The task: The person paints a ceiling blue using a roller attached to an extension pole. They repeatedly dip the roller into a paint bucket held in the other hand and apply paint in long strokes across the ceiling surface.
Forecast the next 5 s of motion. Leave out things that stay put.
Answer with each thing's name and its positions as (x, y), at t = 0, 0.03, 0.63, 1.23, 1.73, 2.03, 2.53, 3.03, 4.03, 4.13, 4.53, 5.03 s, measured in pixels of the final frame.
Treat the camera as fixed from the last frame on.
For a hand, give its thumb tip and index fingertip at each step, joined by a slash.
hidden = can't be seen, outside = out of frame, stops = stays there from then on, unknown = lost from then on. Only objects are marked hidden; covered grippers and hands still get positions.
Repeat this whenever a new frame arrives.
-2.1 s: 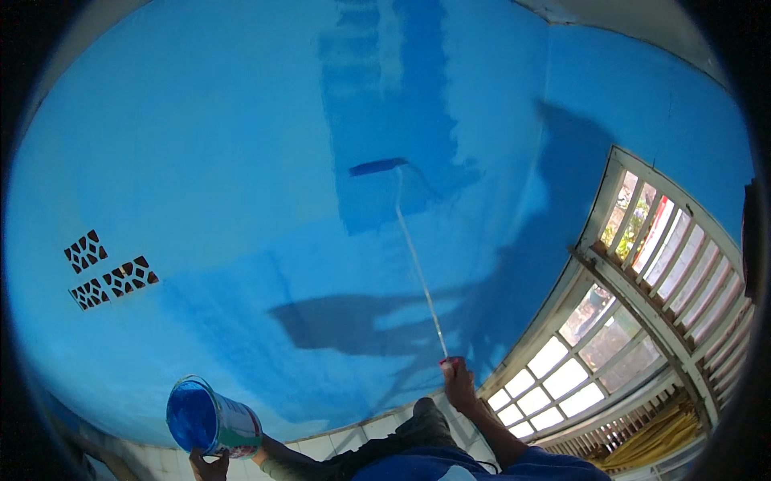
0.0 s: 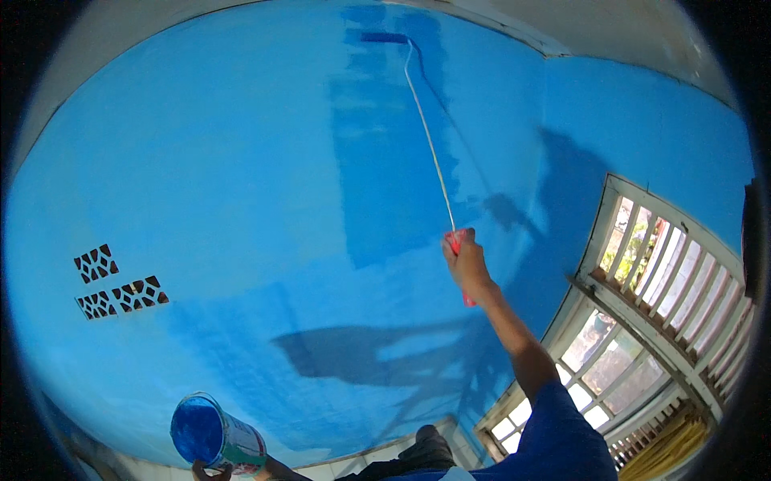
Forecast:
long-handled paint roller with red grip: (434, 154) (435, 155) (425, 127) (414, 118) (414, 138) (409, 228) (456, 218) (458, 215) (446, 139) (447, 173) (439, 118) (420, 268)
right hand: (445, 231)/(464, 226) (445, 232)/(464, 227) (433, 208)/(449, 200) (424, 199)/(443, 192) (425, 221)/(445, 214) (429, 331)/(442, 326) (462, 301)/(470, 299) (467, 298)/(477, 294) (453, 219)/(466, 213) (455, 250)/(467, 245) (444, 191)/(459, 187) (436, 364)/(449, 357)

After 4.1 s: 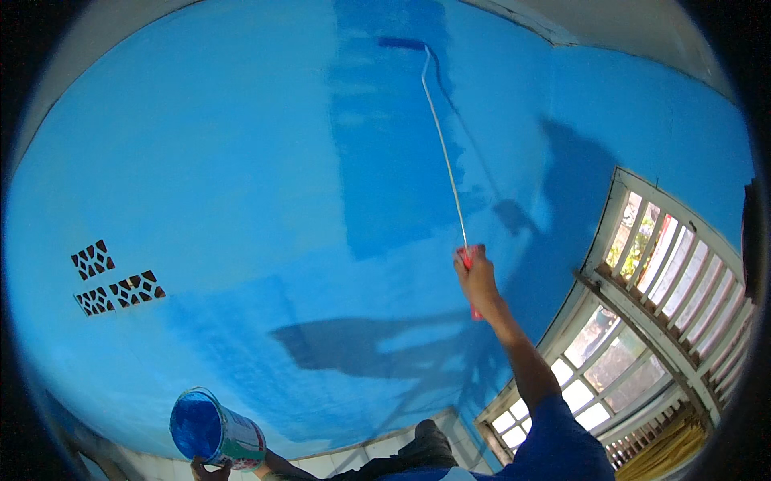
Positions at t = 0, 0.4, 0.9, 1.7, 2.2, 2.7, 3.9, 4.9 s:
long-handled paint roller with red grip: (449, 170) (441, 112) (420, 267) (349, 345) (315, 381) (282, 382) (321, 407) (409, 177)
small bucket of blue paint: (216, 430) (214, 431) (214, 433) (228, 420) (229, 417) (230, 416) (230, 409) (230, 409)
left hand: (225, 461)/(212, 450) (227, 461)/(214, 454) (226, 471)/(199, 455) (237, 456)/(229, 447) (232, 447)/(223, 434) (232, 446)/(225, 433) (223, 437)/(226, 435) (242, 443)/(217, 430)
right hand: (457, 250)/(470, 245) (446, 188)/(462, 185) (436, 366)/(449, 359) (491, 382)/(488, 369) (414, 353)/(407, 326) (336, 355)/(326, 318) (447, 416)/(439, 399) (430, 277)/(433, 279)

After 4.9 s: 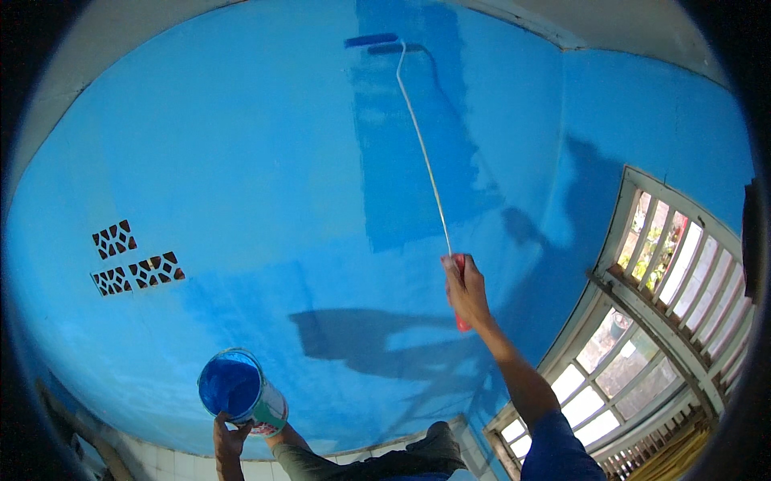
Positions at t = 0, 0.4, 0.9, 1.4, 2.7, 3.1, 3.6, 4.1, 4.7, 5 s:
long-handled paint roller with red grip: (429, 168) (418, 116) (419, 145) (416, 213) (405, 269) (432, 293) (447, 209) (434, 275) (427, 290) (428, 268)
small bucket of blue paint: (241, 392) (238, 395) (241, 394) (241, 393) (239, 394) (237, 395) (236, 398) (235, 399) (232, 408) (239, 398)
left hand: (250, 427)/(226, 411) (248, 430)/(223, 416) (250, 431)/(229, 415) (249, 430)/(230, 416) (245, 432)/(224, 417) (246, 432)/(222, 417) (245, 433)/(221, 419) (244, 436)/(221, 421) (231, 440)/(220, 428) (243, 427)/(232, 421)
right hand: (447, 263)/(451, 267) (425, 181)/(429, 192) (425, 209)/(431, 219) (427, 300)/(433, 301) (419, 364)/(424, 362) (445, 385)/(449, 384) (460, 296)/(464, 299) (455, 368)/(460, 365) (458, 387)/(464, 382) (450, 370)/(456, 367)

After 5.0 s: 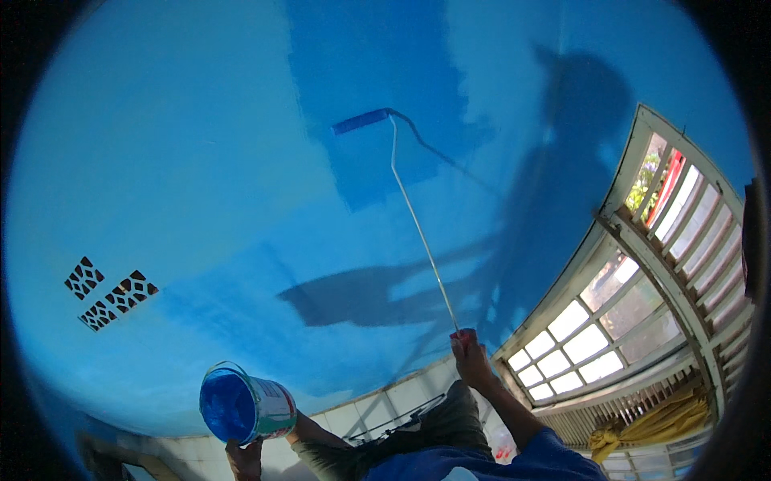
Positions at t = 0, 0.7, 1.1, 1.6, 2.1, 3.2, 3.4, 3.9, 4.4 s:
long-handled paint roller with red grip: (417, 222) (396, 179) (395, 123) (398, 184) (409, 109) (395, 85) (388, 44) (401, 180) (459, 145)
right hand: (454, 340)/(460, 334) (433, 293)/(443, 288) (421, 237)/(431, 235) (432, 305)/(439, 300) (436, 217)/(445, 217) (420, 185)/(431, 190) (409, 128)/(421, 140) (435, 301)/(442, 295) (481, 253)/(484, 254)

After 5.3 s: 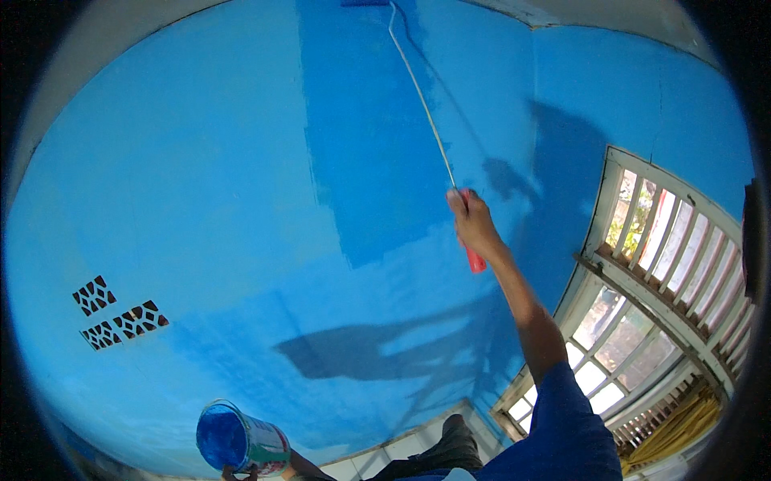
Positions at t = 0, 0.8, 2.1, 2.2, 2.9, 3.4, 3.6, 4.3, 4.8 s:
long-handled paint roller with red grip: (431, 123) (423, 124) (447, 186) (449, 194) (440, 157) (431, 199) (435, 263) (428, 307) (424, 278)
left hand: (256, 467)/(238, 458) (258, 468)/(241, 462) (259, 470)/(248, 469) (259, 470)/(249, 468) (259, 469)/(240, 456) (248, 474)/(232, 466) (260, 467)/(249, 462) (237, 469)/(217, 459) (235, 473)/(220, 465)
right hand: (450, 195)/(455, 207) (438, 192)/(444, 206) (469, 265)/(472, 270) (469, 281)/(473, 284) (461, 239)/(465, 248) (455, 283)/(458, 288) (466, 352)/(470, 352) (459, 392)/(467, 391) (453, 369)/(459, 367)

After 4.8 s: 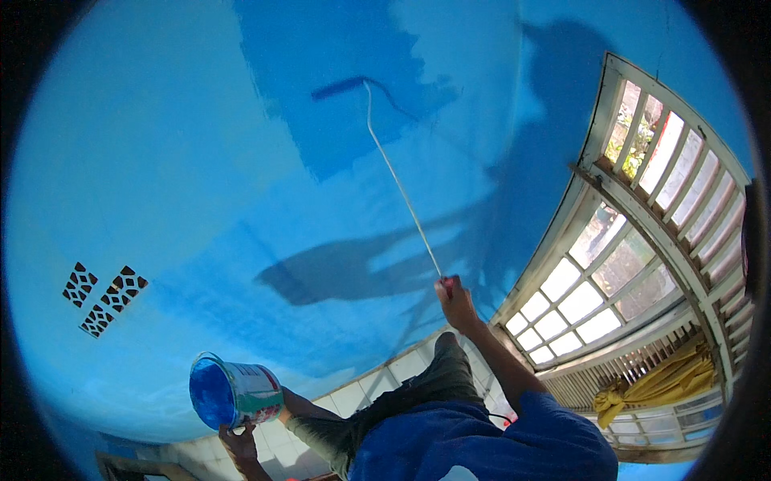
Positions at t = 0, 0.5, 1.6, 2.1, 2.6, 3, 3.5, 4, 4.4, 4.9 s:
long-handled paint roller with red grip: (399, 185) (423, 230) (419, 189) (443, 203) (442, 207) (423, 181) (412, 200) (404, 212) (402, 230) (395, 236)
left hand: (237, 424)/(223, 418) (226, 426)/(227, 418) (235, 423)/(229, 417) (242, 426)/(228, 417) (225, 427)/(225, 417) (220, 424)/(223, 415) (220, 424)/(226, 416) (231, 425)/(225, 416) (240, 426)/(224, 418) (246, 420)/(223, 417)
right hand: (439, 286)/(446, 283) (463, 321)/(469, 319) (458, 284)/(466, 282) (483, 290)/(484, 291) (477, 294)/(486, 291) (454, 281)/(465, 275) (450, 294)/(460, 289) (444, 303)/(454, 297) (439, 316)/(450, 308) (433, 326)/(446, 316)

